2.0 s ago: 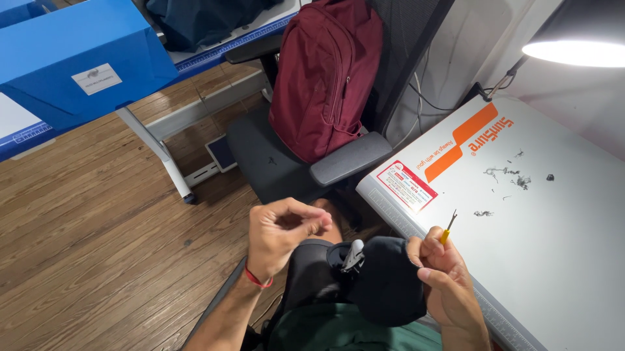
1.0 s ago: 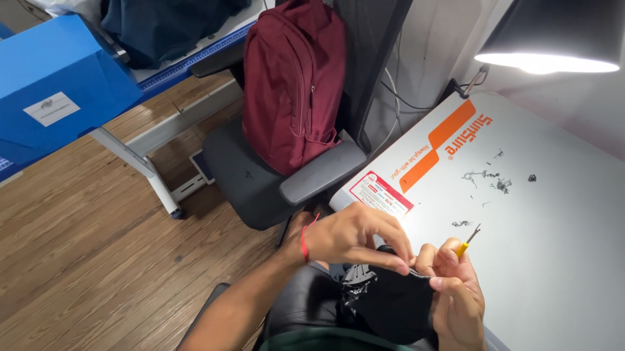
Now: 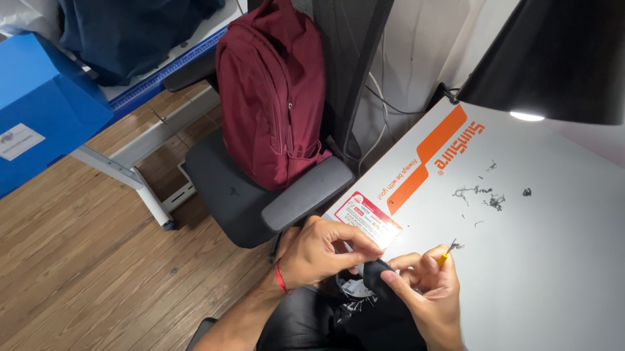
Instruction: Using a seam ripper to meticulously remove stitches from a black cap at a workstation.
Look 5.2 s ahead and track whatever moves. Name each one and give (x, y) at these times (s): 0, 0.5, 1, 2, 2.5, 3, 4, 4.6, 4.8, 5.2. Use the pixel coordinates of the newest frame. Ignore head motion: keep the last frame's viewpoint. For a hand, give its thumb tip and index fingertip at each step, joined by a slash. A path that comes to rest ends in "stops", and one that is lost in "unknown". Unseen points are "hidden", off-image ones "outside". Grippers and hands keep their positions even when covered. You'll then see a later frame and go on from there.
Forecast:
black cap with white print: (379, 300) (389, 293) (394, 286) (377, 265) (357, 279) (351, 281) (379, 284) (363, 279) (337, 276) (307, 270)
yellow-handled seam ripper: (444, 256) (460, 245) (460, 241) (460, 232) (430, 248) (422, 253) (437, 237) (430, 239) (413, 244) (384, 255)
left hand: (377, 256)/(379, 255) (381, 225)/(365, 225) (402, 220)/(399, 227) (362, 219)/(363, 216) (358, 255)/(367, 243) (339, 254)/(343, 235) (368, 267)/(366, 248) (348, 231)/(347, 234) (338, 221)/(338, 227) (334, 215)/(335, 204)
right hand: (386, 274)/(429, 276) (407, 265)/(445, 264) (410, 256)/(447, 259) (420, 253)/(445, 251) (384, 277)/(418, 269) (373, 268)/(409, 268) (411, 249)/(428, 253) (395, 266)/(420, 258) (374, 279)/(404, 263) (343, 295)/(376, 276)

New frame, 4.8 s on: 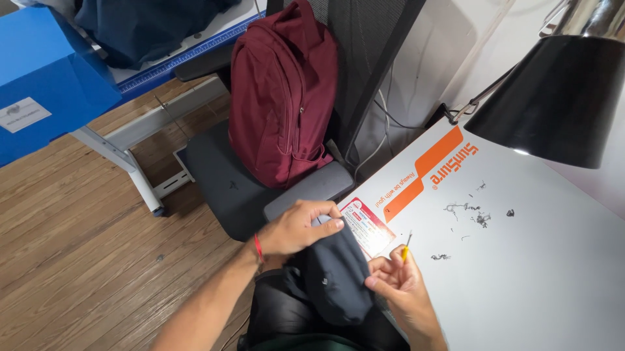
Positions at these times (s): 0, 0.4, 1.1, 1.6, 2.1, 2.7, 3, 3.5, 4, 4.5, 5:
black cap with white print: (334, 275) (307, 267) (351, 254) (354, 259) (355, 268) (352, 270) (351, 271) (348, 271) (346, 268) (346, 265) (343, 258)
yellow-handled seam ripper: (405, 252) (378, 259) (441, 252) (445, 244) (413, 236) (428, 236) (428, 235) (447, 239) (432, 245) (422, 249) (421, 252)
left hand: (342, 224)/(340, 229) (339, 218)/(340, 208) (400, 223)/(402, 208) (397, 231)/(401, 214) (391, 248)/(401, 232) (379, 250)/(383, 245) (378, 252)/(382, 246) (371, 254)/(377, 249) (377, 244)/(379, 236) (376, 230)/(378, 224) (378, 218)/(378, 213)
right hand: (367, 281)/(395, 269) (338, 293)/(370, 278) (405, 265)/(428, 265) (402, 259)/(432, 257) (404, 250)/(398, 242) (404, 247)/(417, 249) (403, 250)/(419, 247) (404, 250)/(434, 251) (396, 248)/(417, 254) (382, 257)/(411, 263) (378, 266)/(410, 266)

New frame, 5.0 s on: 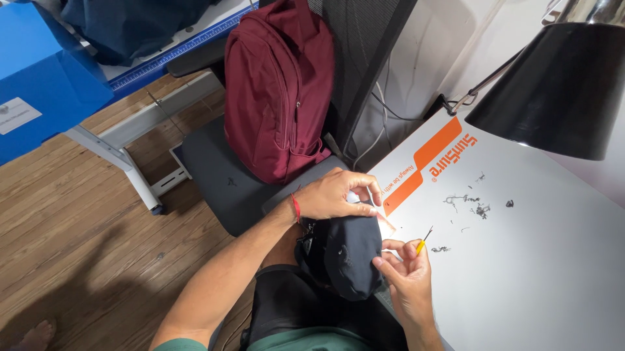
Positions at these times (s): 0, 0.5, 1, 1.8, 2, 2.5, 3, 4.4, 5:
black cap with white print: (344, 253) (344, 251) (346, 251) (349, 251) (352, 251) (350, 254) (350, 256) (321, 282) (299, 315)
yellow-handled seam ripper: (421, 246) (422, 246) (424, 246) (432, 250) (411, 265) (515, 236) (518, 239) (384, 254) (268, 338)
left hand: (378, 213)/(378, 208) (370, 206)/(369, 198) (370, 206)/(370, 197) (379, 208)/(379, 200) (386, 207)/(384, 199) (381, 211)/(380, 203) (376, 229)/(380, 218) (298, 213)/(306, 222) (306, 279)/(285, 270)
right hand: (378, 260)/(410, 259) (378, 264)/(411, 258) (383, 259)/(413, 259) (379, 253)/(409, 255) (355, 262)/(394, 263) (476, 229)/(504, 248) (466, 234)/(495, 245) (343, 282)/(374, 272) outside

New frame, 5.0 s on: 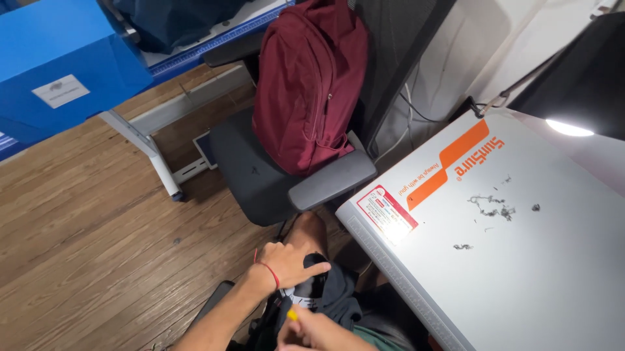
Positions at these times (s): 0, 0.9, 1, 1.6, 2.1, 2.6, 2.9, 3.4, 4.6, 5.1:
black cap with white print: (320, 297) (328, 297) (334, 292) (360, 277) (348, 284) (326, 261) (357, 265) (385, 266) (361, 253) (366, 265)
yellow-handled seam ripper: (292, 314) (389, 237) (403, 235) (428, 232) (426, 244) (422, 251) (416, 226) (440, 164) (438, 218) (428, 213)
left hand: (327, 264)/(306, 255) (335, 270)/(331, 246) (335, 270)/(336, 248) (344, 251)/(328, 257) (354, 280)/(355, 239) (348, 234)/(341, 220) (366, 249)/(350, 240) (371, 274)/(393, 258) (364, 233)/(364, 211) (363, 244)/(348, 214)
right hand: (285, 343)/(287, 335) (357, 249)/(380, 251) (373, 244)/(393, 248) (395, 245)/(419, 248) (375, 258)/(409, 252) (365, 279)/(398, 257) (365, 254)/(394, 234) (430, 168)/(424, 179) (389, 240)/(420, 237) (380, 234)/(413, 231)

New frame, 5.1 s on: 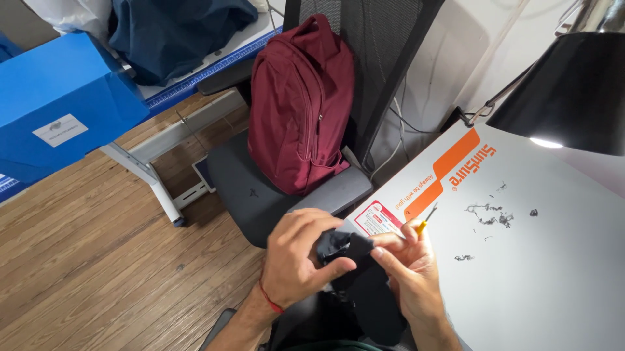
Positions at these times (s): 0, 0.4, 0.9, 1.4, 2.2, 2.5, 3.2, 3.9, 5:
black cap with white print: (363, 283) (344, 279) (342, 283) (377, 273) (348, 269) (350, 274) (354, 293) (365, 296) (367, 295)
yellow-handled seam ripper: (422, 226) (401, 237) (410, 244) (434, 220) (403, 214) (407, 292) (403, 249) (448, 270) (428, 241)
left hand: (356, 262)/(342, 232) (338, 226)/(332, 240) (311, 206)/(320, 211) (330, 234)/(336, 242) (324, 280)/(337, 261) (330, 273)/(344, 262) (362, 273)/(358, 278) (377, 266)/(373, 266) (384, 268)/(379, 273)
right hand: (377, 250)/(409, 244) (358, 273)/(391, 253) (361, 272)/(396, 261) (420, 246)/(429, 246) (392, 229)/(398, 224) (354, 302)/(395, 288) (357, 292)/(395, 266) (381, 279)/(428, 275) (391, 273)/(415, 262)

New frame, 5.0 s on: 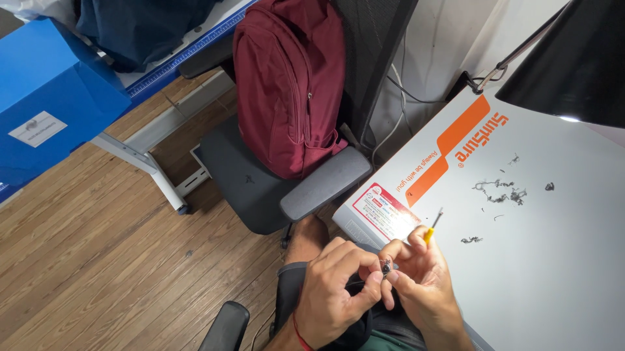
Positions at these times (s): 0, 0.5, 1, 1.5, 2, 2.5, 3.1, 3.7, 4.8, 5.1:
yellow-handled seam ripper: (430, 233) (393, 233) (400, 277) (386, 283) (386, 279) (406, 269) (444, 242) (444, 248) (421, 217) (420, 219)
left hand: (380, 270)/(375, 275) (389, 278)/(390, 281) (365, 262)/(362, 264) (368, 261)/(366, 263) (375, 265)/(373, 264) (370, 264)/(373, 260) (374, 265)/(376, 271) (375, 262)/(370, 262) (377, 268)/(375, 269) (373, 270)/(373, 269)
right hand: (389, 271)/(417, 255) (384, 270)/(382, 251) (403, 281)/(381, 289) (388, 291)/(374, 302) (386, 286)/(379, 300) (406, 274)/(392, 295) (390, 268)/(425, 263) (384, 266)/(422, 262) (384, 258)/(412, 241) (381, 259)/(411, 242)

